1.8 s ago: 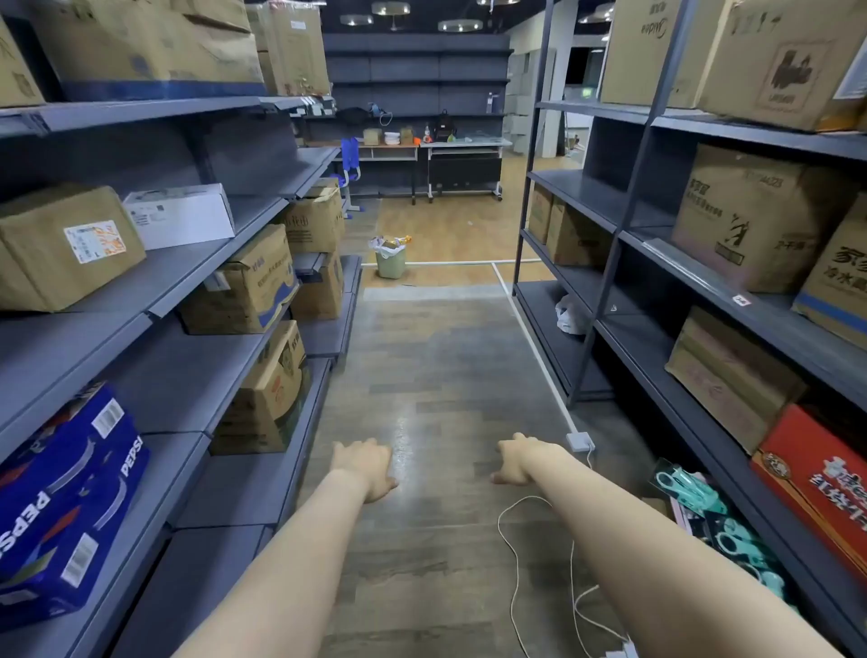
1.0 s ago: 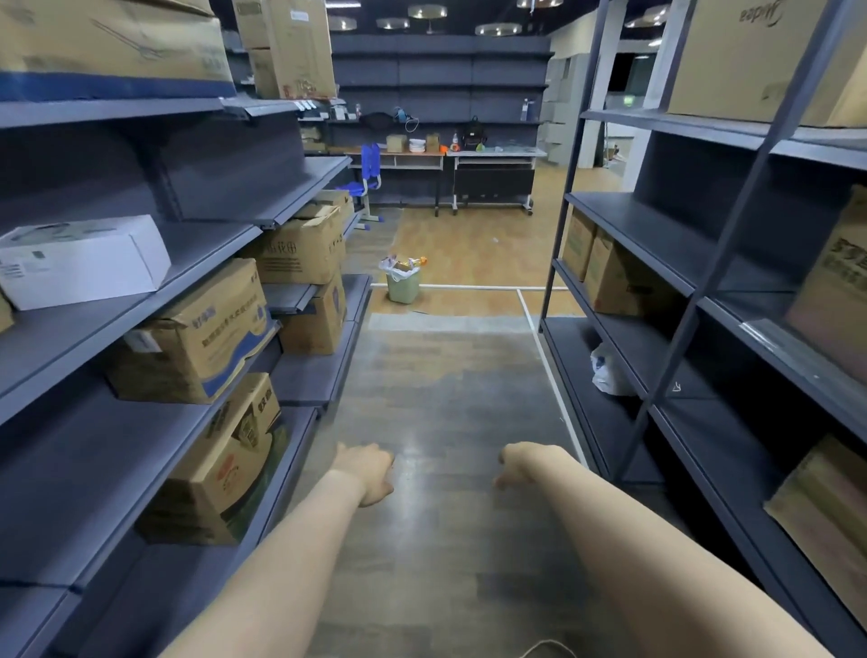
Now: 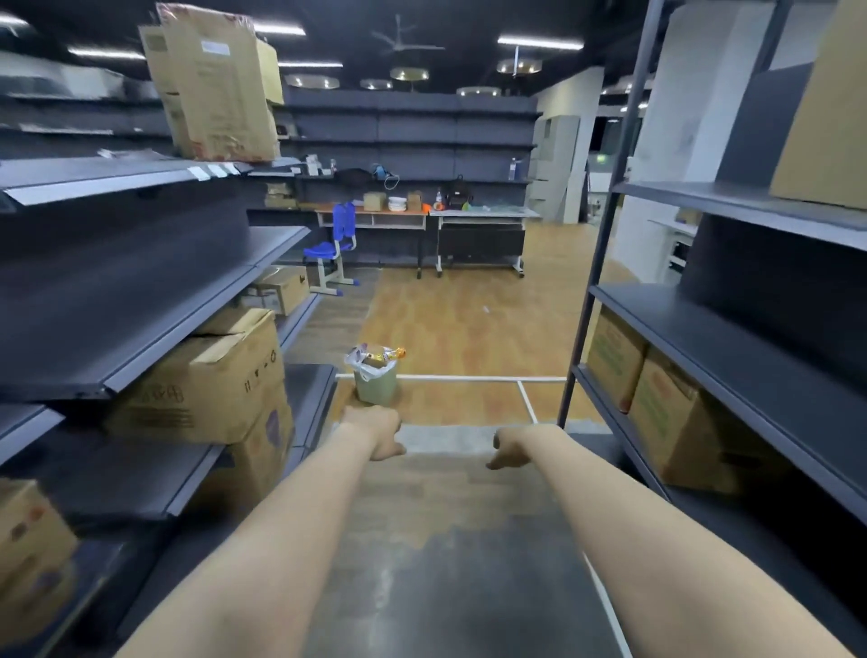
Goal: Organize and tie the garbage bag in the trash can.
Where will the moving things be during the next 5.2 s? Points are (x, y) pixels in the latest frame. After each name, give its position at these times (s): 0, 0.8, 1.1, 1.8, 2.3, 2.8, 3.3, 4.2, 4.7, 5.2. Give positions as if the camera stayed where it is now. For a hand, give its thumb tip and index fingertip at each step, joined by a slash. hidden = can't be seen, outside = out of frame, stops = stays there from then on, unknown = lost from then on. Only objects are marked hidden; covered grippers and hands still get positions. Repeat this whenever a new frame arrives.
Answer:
left hand: (405, 444)/(393, 428) (397, 299)/(398, 300) (404, 291)/(405, 292) (392, 272)/(387, 274) (373, 265)/(366, 267) (368, 268)/(361, 271) (378, 276)/(370, 281) (381, 320)/(372, 324) (369, 356)/(360, 357) (379, 372)/(371, 365)
right hand: (486, 464)/(500, 449) (444, 307)/(452, 306) (451, 296)/(458, 296) (423, 267)/(423, 266) (395, 260)/(393, 261) (380, 260)/(373, 263) (387, 275)/(380, 279) (388, 316)/(381, 319) (376, 339)/(367, 338) (384, 347)/(372, 342)

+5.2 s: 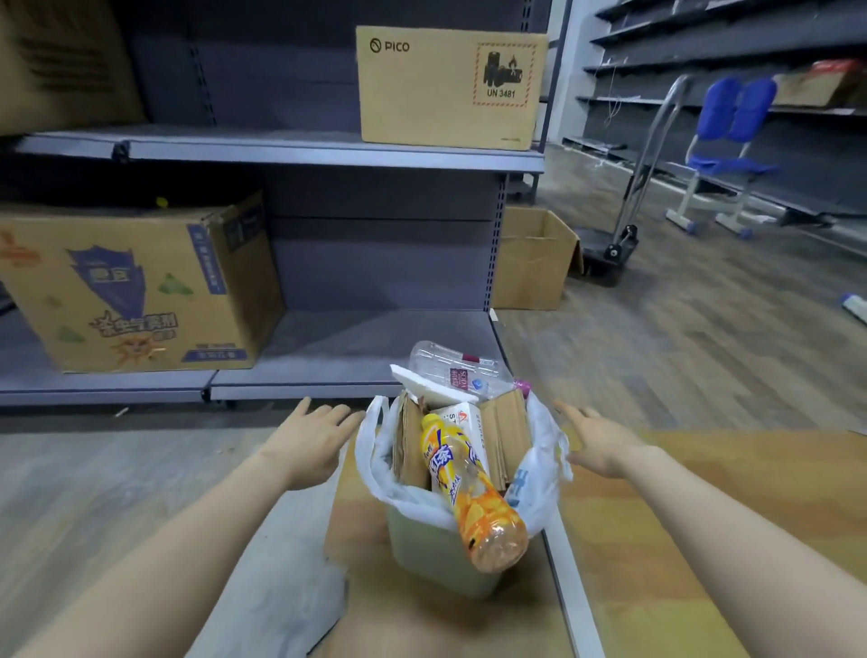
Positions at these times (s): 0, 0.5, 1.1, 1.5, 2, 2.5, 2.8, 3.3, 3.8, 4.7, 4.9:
yellow iced tea bottle: (467, 486) (467, 486) (467, 486) (467, 486) (475, 484) (494, 482) (507, 404) (488, 429) (485, 427) (483, 440) (483, 440)
left hand: (338, 448)/(366, 408) (383, 584)/(408, 520) (404, 496)/(404, 514) (412, 491)/(401, 506) (412, 517)/(422, 495) (413, 495)/(403, 510) (401, 502)/(402, 512) (412, 503)/(403, 517) (414, 537)/(413, 510) (374, 410)/(349, 438) (398, 414)/(369, 431)
right hand: (568, 452)/(555, 396) (528, 535)/(512, 442) (547, 579)/(547, 518) (511, 509)/(530, 441) (440, 453)/(473, 421) (469, 476)/(487, 454) (495, 402)/(521, 390) (467, 424)/(507, 429) (468, 431)/(510, 424) (572, 414)/(571, 401) (544, 412)/(543, 425)

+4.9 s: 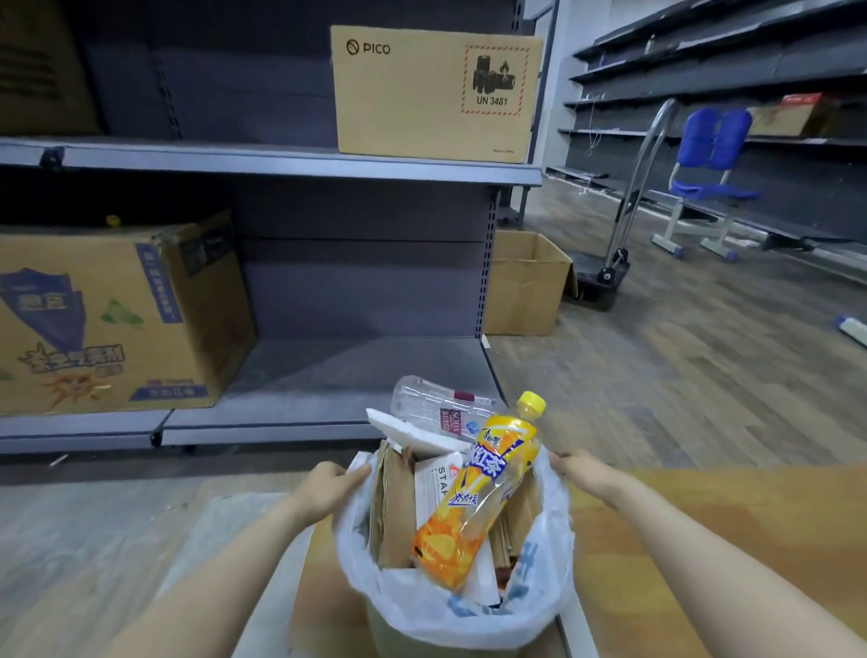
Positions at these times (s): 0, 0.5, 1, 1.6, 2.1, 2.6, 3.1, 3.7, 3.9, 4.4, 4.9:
clear plastic bottle with pink cap: (446, 411) (446, 411) (446, 411) (441, 411) (421, 369) (447, 454) (427, 485) (432, 473) stops
left hand: (376, 467)/(340, 492) (348, 452)/(350, 474) (365, 458)/(345, 471) (375, 481)/(368, 487) (355, 491)/(336, 505) (328, 481)/(315, 503) (322, 478)/(297, 497) (364, 444)/(361, 463) (385, 457)/(386, 469) (364, 450)/(359, 459) (305, 392)/(302, 413)
right hand: (551, 459)/(550, 473) (559, 456)/(567, 466) (557, 418)/(557, 416) (437, 425)/(433, 381) (434, 394)/(418, 351) (494, 444)/(422, 438) (446, 482)/(384, 443) (586, 414)/(564, 375) (573, 472)/(549, 434) (575, 486)/(571, 488) (606, 398)/(602, 410)

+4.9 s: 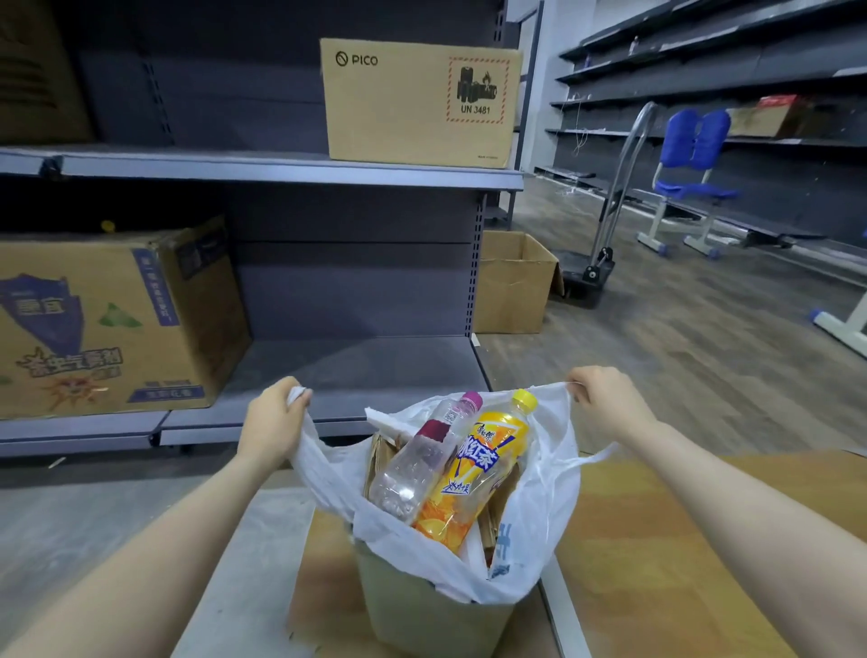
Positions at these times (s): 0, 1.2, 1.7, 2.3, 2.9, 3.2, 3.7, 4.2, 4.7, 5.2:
clear plastic bottle with pink cap: (423, 459) (415, 472) (415, 466) (415, 466) (415, 466) (415, 466) (415, 466) (415, 466) (415, 466) (430, 401)
left hand: (302, 389)/(300, 409) (387, 636)/(382, 596) (380, 501)/(384, 511) (380, 548)/(386, 517) (320, 604)/(321, 606) (336, 584)/(337, 591) (342, 573)/(341, 592) (338, 599)/(349, 590) (346, 538)/(349, 549) (360, 583)/(357, 566)
right hand: (584, 390)/(580, 401) (442, 460)/(431, 424) (489, 414)/(461, 400) (523, 302)/(490, 301) (228, 473)/(295, 420) (274, 437)/(281, 448) (344, 382)/(337, 372) (375, 275)/(360, 272) (379, 208)/(359, 209) (371, 155)/(351, 158)

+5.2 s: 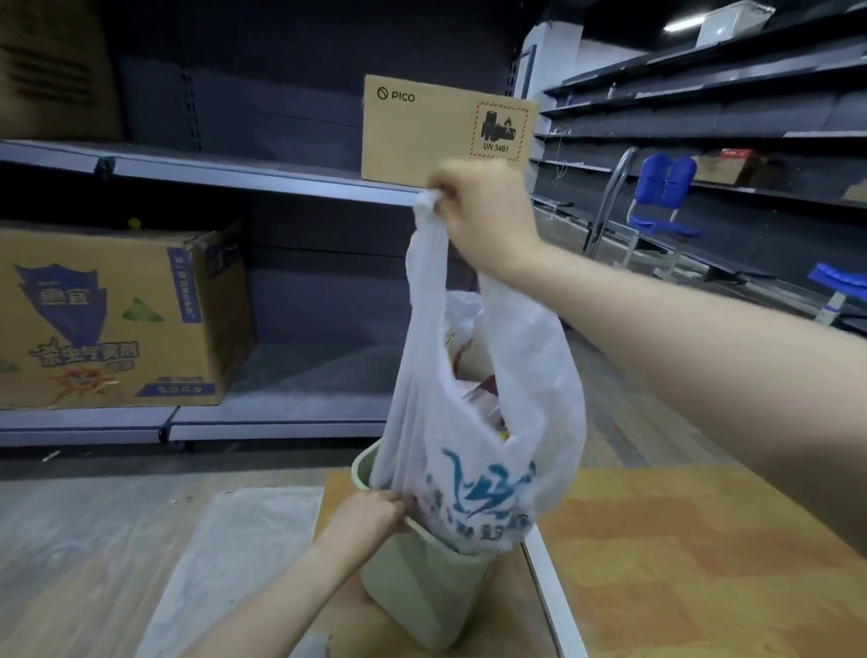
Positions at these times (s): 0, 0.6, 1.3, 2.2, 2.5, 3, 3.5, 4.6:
clear plastic bottle with pink cap: (482, 396) (448, 420) hidden (419, 430) stops
left hand: (391, 565)/(389, 549) (419, 428)/(401, 403) (407, 332)/(423, 350) (450, 344)/(464, 358) (441, 350)/(440, 370) (387, 331)/(399, 359) (398, 344)/(424, 352) (400, 360)/(428, 350)
right hand: (451, 191)/(429, 191) (442, 268)/(432, 268) (472, 342)/(509, 275) (476, 448)/(486, 409) (508, 369)/(523, 323) (407, 333)/(409, 354) (402, 318)/(428, 336) (428, 346)/(430, 360)

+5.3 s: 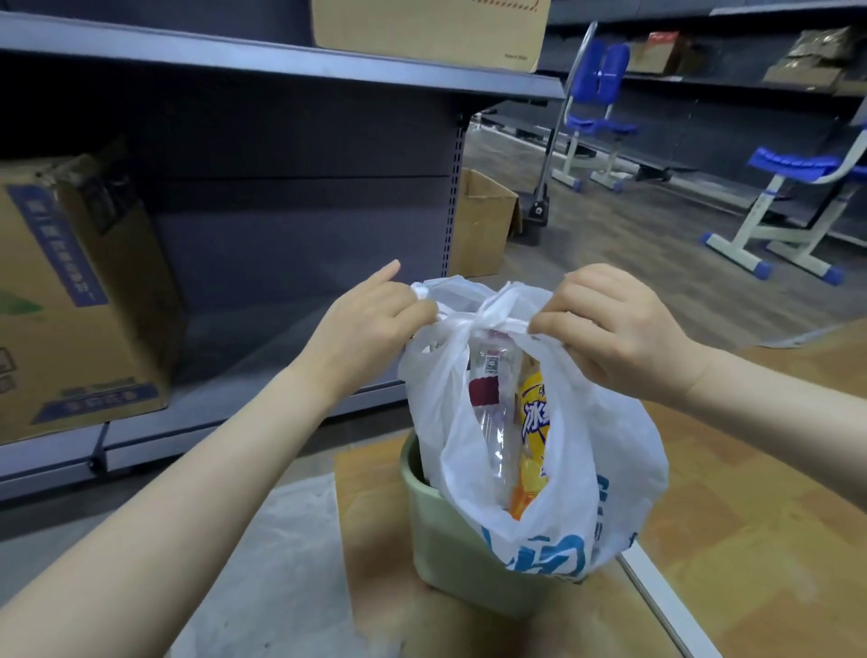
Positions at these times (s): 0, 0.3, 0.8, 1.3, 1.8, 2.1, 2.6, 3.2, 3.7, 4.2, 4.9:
yellow iced tea bottle: (532, 427) hidden hidden hidden hidden hidden (707, 288) hidden hidden hidden hidden
left hand: (384, 302)/(406, 315) (342, 328)/(372, 335) (344, 378)/(350, 384) (372, 380)/(407, 380) (390, 268)/(425, 271) (425, 152)/(464, 160) (461, 212)/(460, 237) (367, 350)/(395, 341) (386, 309)/(415, 330) (444, 385)/(466, 382) (410, 409)/(412, 402)
right hand: (555, 295)/(538, 313) (597, 341)/(578, 353) (593, 404)/(585, 411) (530, 425)/(528, 408) (573, 285)/(572, 283) (624, 186)/(640, 189) (662, 240)/(629, 248) (638, 369)/(632, 359) (602, 369)/(586, 370) (541, 410)/(559, 411) (582, 410)/(572, 400)

